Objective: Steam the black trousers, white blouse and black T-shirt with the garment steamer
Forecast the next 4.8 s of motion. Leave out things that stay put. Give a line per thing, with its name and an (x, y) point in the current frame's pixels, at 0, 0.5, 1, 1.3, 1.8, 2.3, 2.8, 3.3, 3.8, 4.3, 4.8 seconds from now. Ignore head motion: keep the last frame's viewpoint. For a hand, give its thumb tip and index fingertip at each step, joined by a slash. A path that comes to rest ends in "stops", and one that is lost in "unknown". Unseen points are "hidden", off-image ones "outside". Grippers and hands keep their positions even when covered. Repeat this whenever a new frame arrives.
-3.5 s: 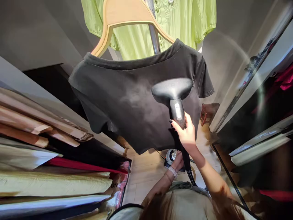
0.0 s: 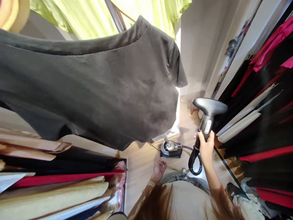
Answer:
garment steamer head: (209, 112) (160, 114) (156, 126) (163, 116) (186, 75) (194, 67) (189, 71) (167, 76) (169, 80) (185, 95) (186, 100)
black T-shirt on wooden hanger: (103, 92) (103, 92) (127, 88) (143, 83) (149, 80) (145, 80) (147, 78) (138, 82) (141, 78) (140, 73) (145, 76)
right hand: (199, 132)/(202, 130) (179, 139)/(173, 132) (201, 64)/(196, 69) (212, 53)/(208, 58) (219, 54)/(214, 54) (216, 55)/(213, 54) (220, 52)/(219, 51) (211, 50)/(214, 50) (216, 51)/(221, 50) (220, 44)/(221, 46) (222, 44)/(225, 45)

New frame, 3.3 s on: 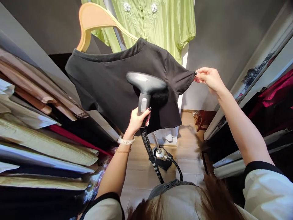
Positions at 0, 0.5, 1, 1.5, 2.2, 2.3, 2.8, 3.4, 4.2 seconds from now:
garment steamer head: (146, 87) (152, 90) (171, 107) (172, 112) (179, 115) (177, 115) (172, 135) (168, 125) (169, 127)
black T-shirt on wooden hanger: (126, 86) (129, 83) (130, 79) (133, 82) (132, 83) (132, 82) (129, 82) (131, 81) (137, 79)
left hand: (152, 109)/(147, 114) (159, 109)/(156, 113) (166, 122)/(162, 122) (166, 124)/(162, 124) (173, 126)/(168, 125) (172, 128)/(166, 127) (171, 151)/(168, 151) (172, 138)/(173, 142) (175, 139)/(176, 142)
right hand: (192, 75)/(195, 75) (195, 76)/(199, 76) (197, 71)/(201, 73) (198, 72)/(203, 73) (200, 70)/(204, 72) (199, 71)/(204, 73) (191, 74)/(195, 75) (192, 77)/(196, 77) (195, 79)/(200, 74)

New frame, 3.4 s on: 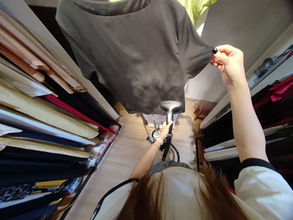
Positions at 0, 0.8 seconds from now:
right hand: (212, 51)/(214, 54) (216, 53)/(221, 50)

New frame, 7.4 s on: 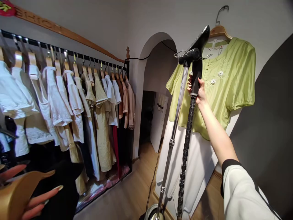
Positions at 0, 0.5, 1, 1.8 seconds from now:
right hand: (198, 76)/(190, 79) (194, 81)/(183, 86) (124, 161)/(132, 146) outside

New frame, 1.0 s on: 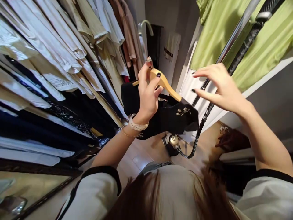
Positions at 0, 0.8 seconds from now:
right hand: (191, 93)/(191, 82) outside

